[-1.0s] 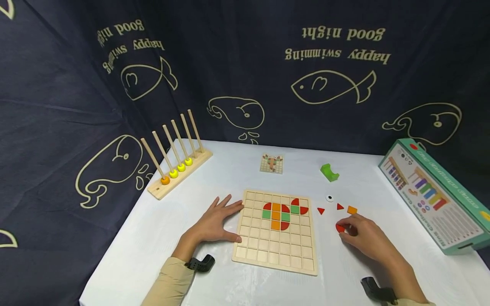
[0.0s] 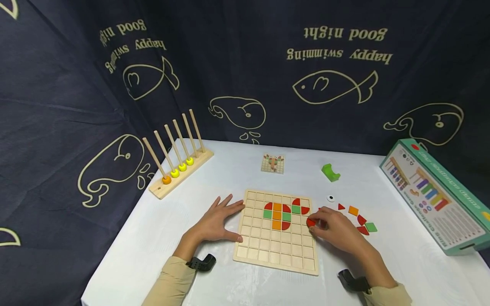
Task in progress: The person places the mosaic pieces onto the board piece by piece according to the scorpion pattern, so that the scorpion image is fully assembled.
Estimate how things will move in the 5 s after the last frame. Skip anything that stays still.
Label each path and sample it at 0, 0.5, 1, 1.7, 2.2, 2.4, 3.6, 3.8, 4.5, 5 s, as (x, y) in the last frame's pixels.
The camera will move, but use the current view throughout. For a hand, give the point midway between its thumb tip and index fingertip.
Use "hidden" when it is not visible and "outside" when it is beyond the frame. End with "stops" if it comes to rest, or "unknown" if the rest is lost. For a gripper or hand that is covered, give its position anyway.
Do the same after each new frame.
red quarter-circle tile: (311, 223) (285, 220) (269, 221) stops
round white eye tile: (332, 198) (332, 198) (332, 198) (332, 198) (332, 198) (332, 198) (332, 198) (331, 197) (319, 200) (302, 199)
right hand: (311, 227) (285, 223) (268, 225) (266, 227) (272, 227) (276, 225) (336, 201) (332, 202) (321, 201) (302, 201)

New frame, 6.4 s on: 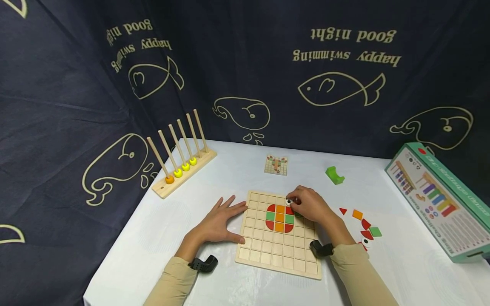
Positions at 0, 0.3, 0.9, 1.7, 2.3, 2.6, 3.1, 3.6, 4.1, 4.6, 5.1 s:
round white eye tile: (366, 241) (366, 241) (366, 241) (366, 241) hidden hidden hidden (365, 241) (353, 234) (350, 233) (344, 231)
right hand: (289, 203) (290, 203) (288, 203) (293, 201) (319, 203) (337, 212) (358, 234) (364, 245) (356, 232) (349, 236) (343, 234)

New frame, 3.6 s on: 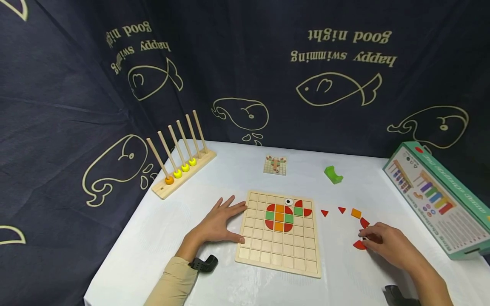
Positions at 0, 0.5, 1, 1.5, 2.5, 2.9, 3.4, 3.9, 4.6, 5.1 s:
round white eye tile: (364, 239) (352, 233) (349, 232) (343, 230) (306, 206) (293, 201) (282, 200) (272, 198) stops
right hand: (362, 243) (355, 230) (348, 235) (342, 233) (304, 209) (292, 204) (280, 201) (271, 199) (276, 199) (300, 194)

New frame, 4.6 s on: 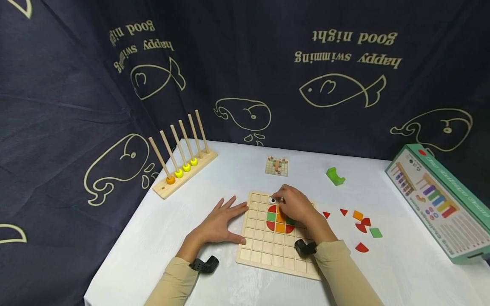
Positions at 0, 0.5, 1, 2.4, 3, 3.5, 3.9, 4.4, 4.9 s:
red quarter-circle tile: (361, 228) (361, 228) (361, 228) (361, 228) (361, 228) (361, 228) (361, 227) (355, 225) (351, 221)
right hand: (278, 201) (302, 196) (293, 200) (290, 190) (334, 200) (352, 209) (363, 229) (359, 229) (352, 225)

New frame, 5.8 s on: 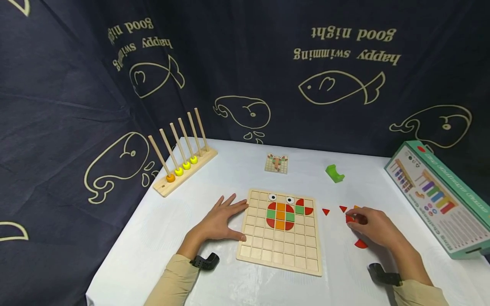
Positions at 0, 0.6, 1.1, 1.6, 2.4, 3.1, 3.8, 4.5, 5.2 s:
red quarter-circle tile: (351, 218) (343, 212) (319, 199) (299, 194) (272, 191) (263, 195) stops
right hand: (349, 223) (341, 215) (319, 202) (297, 197) (270, 194) (263, 196) (278, 196) (332, 205) (367, 222)

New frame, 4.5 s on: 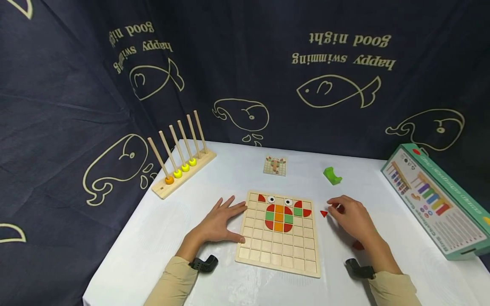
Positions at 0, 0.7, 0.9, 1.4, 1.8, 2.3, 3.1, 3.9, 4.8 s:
red quarter-circle tile: (363, 219) (363, 219) (362, 220) (357, 219) (350, 220) (347, 218) (325, 209) (278, 202) (252, 204)
right hand: (330, 207) (365, 224) (362, 223) (358, 224) (352, 223) (350, 223) (325, 212) (278, 205) (251, 208)

